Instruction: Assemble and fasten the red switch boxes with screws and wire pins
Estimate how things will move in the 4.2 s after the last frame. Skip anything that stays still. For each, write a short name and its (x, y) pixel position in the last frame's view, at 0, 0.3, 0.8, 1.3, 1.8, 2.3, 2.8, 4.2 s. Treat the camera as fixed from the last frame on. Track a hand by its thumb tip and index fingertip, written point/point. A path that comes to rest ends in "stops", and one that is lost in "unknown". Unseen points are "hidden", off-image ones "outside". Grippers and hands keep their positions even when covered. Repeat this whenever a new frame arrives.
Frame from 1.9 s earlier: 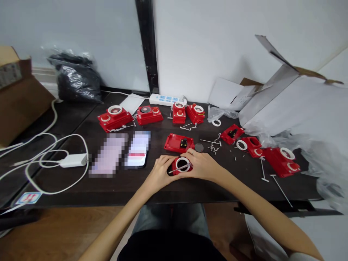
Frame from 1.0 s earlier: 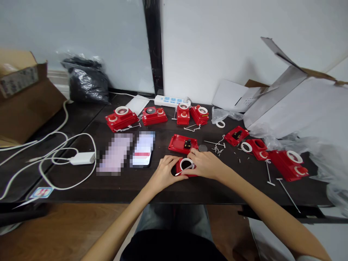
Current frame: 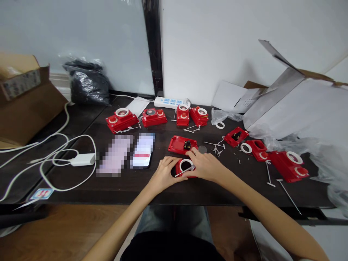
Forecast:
red front shell with round hole: (185, 168) (186, 169) (190, 169) (190, 165) (206, 158) (221, 153) (224, 156) (232, 163)
red back shell with black insert: (183, 145) (183, 145) (183, 145) (186, 145) (203, 143) (227, 142) (231, 148) (231, 148)
white plastic ring: (186, 166) (186, 167) (214, 159) (224, 165) (262, 177) stops
clear-handled screwdriver: (187, 170) (187, 172) (216, 161) (219, 175) (222, 178) (226, 175) (228, 173) (236, 170)
red switch box with yellow label: (199, 116) (199, 116) (199, 116) (199, 116) (199, 116) (199, 116) (199, 116) (200, 138)
black disc with red center: hidden hidden hidden (213, 159) hidden hidden hidden (250, 165)
left hand: (186, 178)/(183, 161) (186, 178)/(183, 162) (185, 177)/(183, 158) (184, 173)/(182, 148) (202, 164)/(202, 148) (213, 158)/(222, 145) (218, 163)/(227, 149) (199, 152)/(205, 133)
right hand: (184, 176)/(186, 156) (190, 173)/(182, 163) (211, 164)/(211, 155) (215, 170)/(216, 156) (219, 172)/(218, 161) (226, 168)/(223, 161) (226, 167)/(228, 164) (237, 171)/(238, 171)

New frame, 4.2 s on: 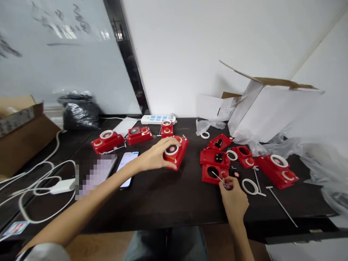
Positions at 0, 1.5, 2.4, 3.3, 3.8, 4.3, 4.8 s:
clear-handled screwdriver: (223, 181) (187, 164) (179, 158) (180, 160) (175, 160) stops
red switch box with yellow label: (176, 152) (161, 153) (155, 150) stops
white T-shaped pin: hidden (180, 167) (163, 177) (161, 176) (171, 170) (163, 159) (164, 158)
left hand: (177, 167)/(181, 147) (166, 158)/(166, 145) (165, 162)/(168, 164) (165, 163)/(167, 163) (162, 159)/(166, 158) (162, 159)/(162, 163) (162, 157)/(163, 158)
right hand: (223, 182)/(225, 182) (178, 163)/(177, 165) (166, 159)/(165, 157) (165, 164)/(164, 160) (167, 162)/(165, 158) stops

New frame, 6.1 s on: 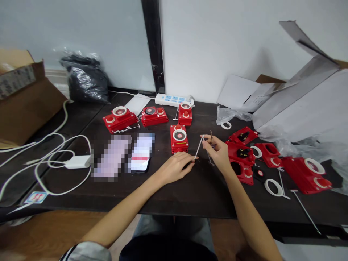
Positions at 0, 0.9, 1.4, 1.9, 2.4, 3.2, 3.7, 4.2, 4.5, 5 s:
clear-handled screwdriver: (212, 142) (204, 150) (215, 138) (225, 135) (207, 145) (221, 151) (240, 168) (234, 165) (227, 163) (224, 164)
red switch box with yellow label: (179, 138) (181, 147) (172, 168) (159, 191) (174, 175) (178, 171) (186, 176) (183, 165) stops
white T-shaped pin: (199, 147) (201, 150) (210, 152) (220, 154) (209, 160) (205, 160) stops
left hand: (193, 164)/(199, 160) (179, 157)/(185, 139) (180, 166)/(167, 153) (157, 191)/(144, 179) (177, 185)/(163, 163) (190, 181)/(164, 161) (188, 178)/(183, 165) (185, 167)/(183, 156) (185, 167)/(182, 158) (185, 168)/(182, 160)
right hand: (202, 143)/(200, 138) (205, 151)/(202, 150) (214, 141)/(211, 137) (224, 135)/(218, 137) (204, 146)/(203, 147) (222, 157)/(214, 149) (237, 171)/(235, 165) (227, 164)/(226, 163) (220, 163)/(218, 163) (219, 163)/(217, 164)

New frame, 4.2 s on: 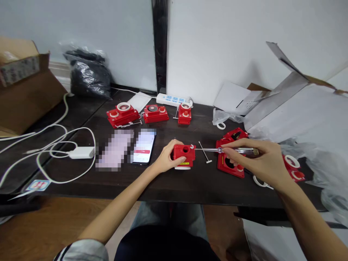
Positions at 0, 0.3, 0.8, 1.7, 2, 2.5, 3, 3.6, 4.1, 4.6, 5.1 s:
clear-handled screwdriver: (228, 151) (222, 149) (221, 150) (206, 143) (206, 141) (206, 140) (205, 140) (206, 142) (195, 143) (192, 146) (196, 142)
right hand: (223, 150)/(222, 150) (217, 150)/(215, 151) (217, 150)/(215, 151) (214, 144)/(227, 155) (220, 142)/(224, 151) (209, 141)/(222, 147) (217, 138)/(218, 145) (221, 141)/(222, 148) (204, 140)/(220, 148) (199, 145)/(209, 149) (204, 134)/(215, 143)

